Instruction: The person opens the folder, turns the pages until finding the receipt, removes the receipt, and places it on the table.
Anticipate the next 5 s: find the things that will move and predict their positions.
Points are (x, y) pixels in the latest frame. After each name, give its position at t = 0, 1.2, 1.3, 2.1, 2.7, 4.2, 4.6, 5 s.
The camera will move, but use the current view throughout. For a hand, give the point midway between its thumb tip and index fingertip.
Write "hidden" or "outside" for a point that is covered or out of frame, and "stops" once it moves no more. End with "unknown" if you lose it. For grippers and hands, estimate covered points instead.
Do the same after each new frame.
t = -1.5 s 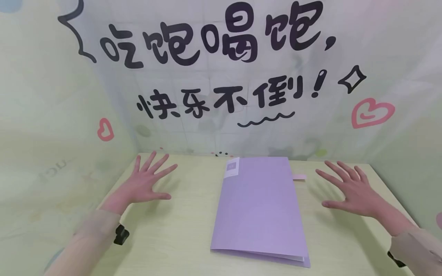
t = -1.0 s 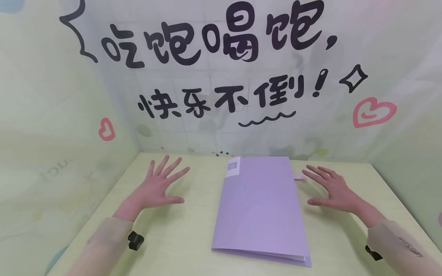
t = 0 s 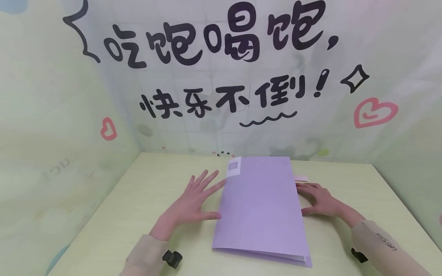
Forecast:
purple folder: (261, 208) (262, 208) (262, 208) (262, 205) (255, 204) (227, 201) (222, 200) (221, 202)
left hand: (218, 198) (256, 243) (256, 243) (242, 234) (226, 226) (167, 209) (135, 203) (129, 211)

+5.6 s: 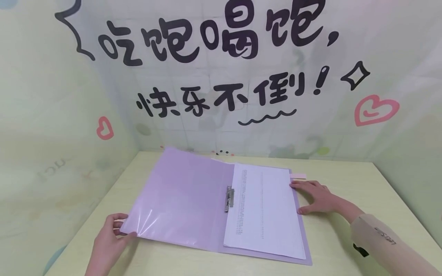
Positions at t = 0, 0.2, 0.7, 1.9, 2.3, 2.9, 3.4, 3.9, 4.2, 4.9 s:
white printed sheet: (262, 209) (262, 209) (262, 209) (262, 209) (263, 206) (263, 206) (263, 207) (264, 205) (264, 202) (266, 198)
left hand: (126, 225) (129, 227) (140, 227) (153, 227) stops
right hand: (288, 197) (288, 197) (287, 196) (277, 175) (279, 178) (278, 179) (277, 179) (278, 174) (278, 174) (274, 162)

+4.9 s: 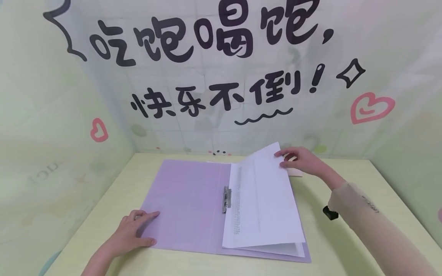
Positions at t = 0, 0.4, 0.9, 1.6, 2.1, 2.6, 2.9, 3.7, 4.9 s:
white printed sheet: (262, 199) (258, 197) (249, 197) (225, 195) (209, 195) (202, 199) (201, 201) (200, 204) (200, 205)
right hand: (271, 161) (263, 152) (249, 144) (212, 141) (195, 150) (187, 161) (185, 167) (185, 175) (185, 184)

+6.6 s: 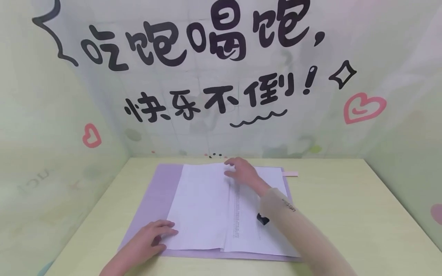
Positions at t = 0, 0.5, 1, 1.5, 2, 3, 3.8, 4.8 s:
white printed sheet: (253, 210) (253, 210) (253, 210) (253, 210) (253, 210) (261, 206) (259, 205) (257, 202)
right hand: (218, 168) (253, 163) (274, 174) (274, 178) (275, 182) (274, 182) (274, 181) (272, 168)

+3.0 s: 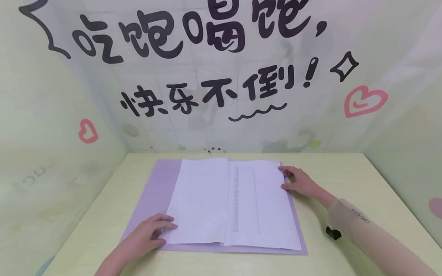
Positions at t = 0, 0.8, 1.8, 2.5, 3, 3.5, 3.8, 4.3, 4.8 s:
white printed sheet: (260, 203) (259, 202) (258, 199) (256, 196) (236, 196) (219, 196) (206, 197) (195, 201) (194, 202)
left hand: (165, 234) (165, 234) (165, 234) (165, 233) (166, 233) (165, 231) (165, 229) (163, 222) (163, 223)
right hand: (273, 177) (273, 176) (271, 163) (260, 149) (234, 140) (206, 141) (193, 147) (182, 157) (177, 167)

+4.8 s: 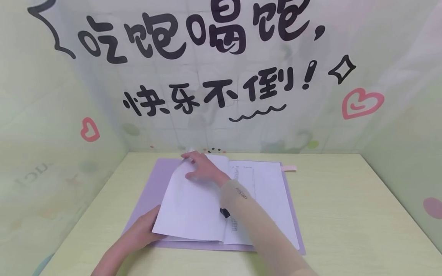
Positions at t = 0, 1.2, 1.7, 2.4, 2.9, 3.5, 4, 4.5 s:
right hand: (177, 166) (179, 176) (178, 181) (178, 181) (179, 181) (207, 163) (244, 154) (265, 161)

